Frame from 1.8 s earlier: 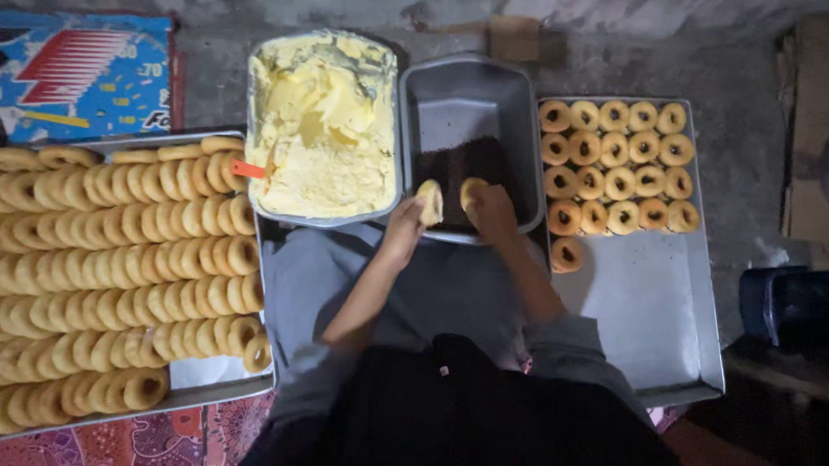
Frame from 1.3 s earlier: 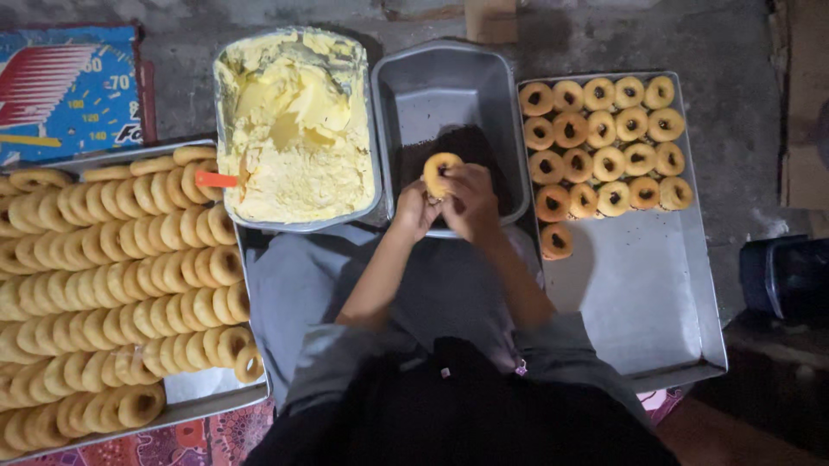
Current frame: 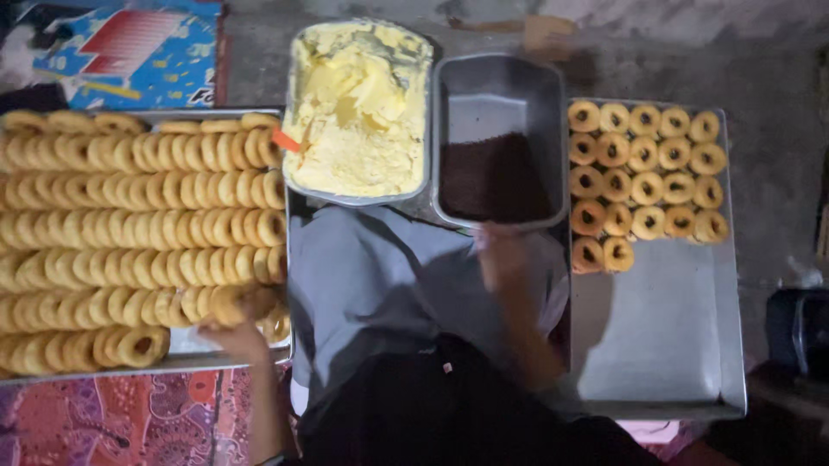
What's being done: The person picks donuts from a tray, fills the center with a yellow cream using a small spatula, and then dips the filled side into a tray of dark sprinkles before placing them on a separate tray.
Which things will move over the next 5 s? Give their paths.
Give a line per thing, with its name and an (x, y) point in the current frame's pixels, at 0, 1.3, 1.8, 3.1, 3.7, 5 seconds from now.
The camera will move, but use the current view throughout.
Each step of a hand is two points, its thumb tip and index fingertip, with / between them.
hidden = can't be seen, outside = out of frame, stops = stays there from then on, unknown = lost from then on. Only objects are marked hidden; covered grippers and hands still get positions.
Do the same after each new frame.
golden ring donut: hidden (354, 183) (345, 204) (476, 167) (666, 256) (640, 255)
golden ring donut: hidden (344, 215) (348, 225) (473, 180) hidden hidden
left hand: (243, 294)/(198, 308) (316, 213)/(336, 198) (323, 218)/(337, 203) (460, 172)/(475, 166) (284, 229)/(253, 224) (354, 273)/(334, 255)
right hand: (485, 250)/(489, 237) (359, 198)/(349, 185) (360, 220)/(344, 208) (500, 173)/(499, 162) (674, 243)/(676, 239) (399, 272)/(401, 236)

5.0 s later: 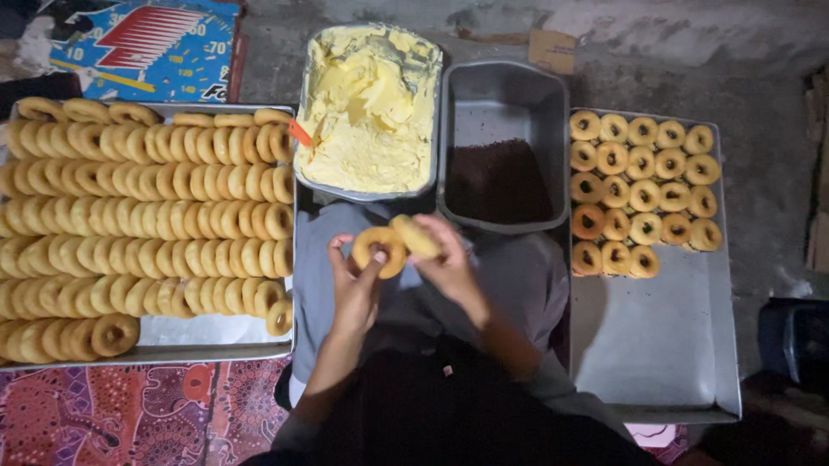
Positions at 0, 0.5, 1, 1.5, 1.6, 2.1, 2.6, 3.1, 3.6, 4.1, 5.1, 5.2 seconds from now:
golden ring donut: (416, 237) (473, 281) (394, 216) (346, 188) (339, 203) (370, 160) (382, 189) (520, 186) (492, 176) (663, 245) (667, 261) (667, 261)
golden ring donut: (378, 252) (404, 279) (363, 247) (335, 220) (336, 221) (342, 210) (381, 211) (489, 187) (490, 185) hidden hidden hidden
left hand: (374, 257)/(355, 239) (379, 260)/(412, 252) (338, 239)/(358, 221) (310, 214)/(331, 206) (312, 210)/(330, 202) (321, 211)/(334, 197) (367, 210)/(375, 195) (485, 194)/(485, 183) (476, 177)/(485, 171) (463, 186)/(474, 179) (280, 321)/(258, 307) (269, 321)/(250, 310)
right hand: (418, 255)/(421, 223) (496, 270)/(465, 256) (395, 255)/(394, 226) (355, 202)/(346, 189) (353, 204)/(344, 193) (353, 186)/(349, 174) (391, 210)/(382, 196) (536, 176)/(528, 175) (517, 172)/(526, 158) (681, 242)/(672, 234) (567, 208)/(585, 196) (485, 217)/(494, 204)

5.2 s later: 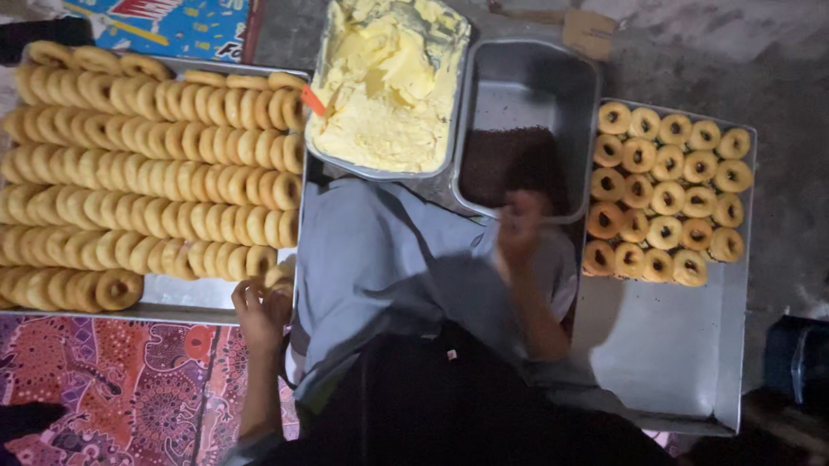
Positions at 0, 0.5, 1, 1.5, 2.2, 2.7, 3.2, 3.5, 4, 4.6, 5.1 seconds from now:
golden ring donut: (278, 280) (344, 225) (371, 222) (368, 145) (362, 143) (347, 183) (514, 159) (536, 176) (526, 164) (718, 315) (716, 273)
golden ring donut: (262, 264) (330, 239) (356, 238) (343, 199) (350, 189) (349, 200) (447, 182) (494, 181) (511, 176) hidden hidden
left hand: (275, 296)/(257, 284) (326, 236)/(315, 233) (331, 219)/(358, 208) (307, 188)/(339, 179) (317, 184)/(340, 173) (326, 188)/(346, 175) (438, 178)/(449, 175) (495, 179)/(495, 168) (506, 162)/(521, 160) (372, 194)/(366, 184) (276, 253)/(230, 254)
right hand: (504, 209)/(515, 196) (351, 262)/(358, 251) (384, 237)/(377, 221) (362, 163)/(359, 151) (359, 164)/(355, 154) (367, 189)/(360, 173) (507, 172)/(506, 165) (544, 174)/(542, 168) (541, 174)/(552, 158) (733, 314)/(726, 306) (738, 273)/(740, 292)

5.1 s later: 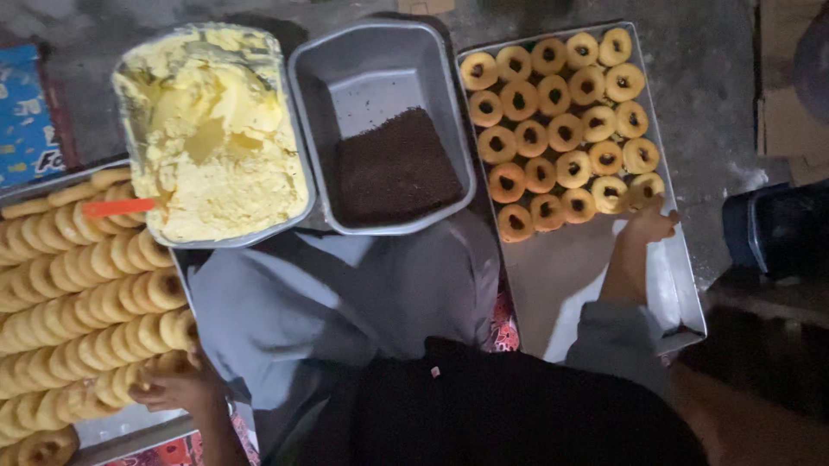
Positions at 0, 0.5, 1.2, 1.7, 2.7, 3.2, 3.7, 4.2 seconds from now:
golden ring donut: hidden hidden (226, 304) (174, 264) (215, 236) (414, 167) (376, 157) (536, 245)
golden ring donut: hidden hidden (222, 314) (204, 274) (221, 261) (370, 182) (371, 174) (528, 256)
left hand: (193, 343)/(141, 366) (185, 366)/(165, 390) (178, 307)/(198, 291) (171, 270)/(190, 253) (197, 263)/(213, 243) (368, 194)/(366, 185) (363, 162)/(377, 157) (196, 273)/(190, 267)
right hand: (664, 187)/(674, 204) (357, 273)/(349, 262) (236, 328)/(227, 307) (200, 267)/(184, 257) (234, 262)/(213, 254) (423, 166)/(425, 160) (388, 165)/(393, 139) (531, 244)/(534, 236)

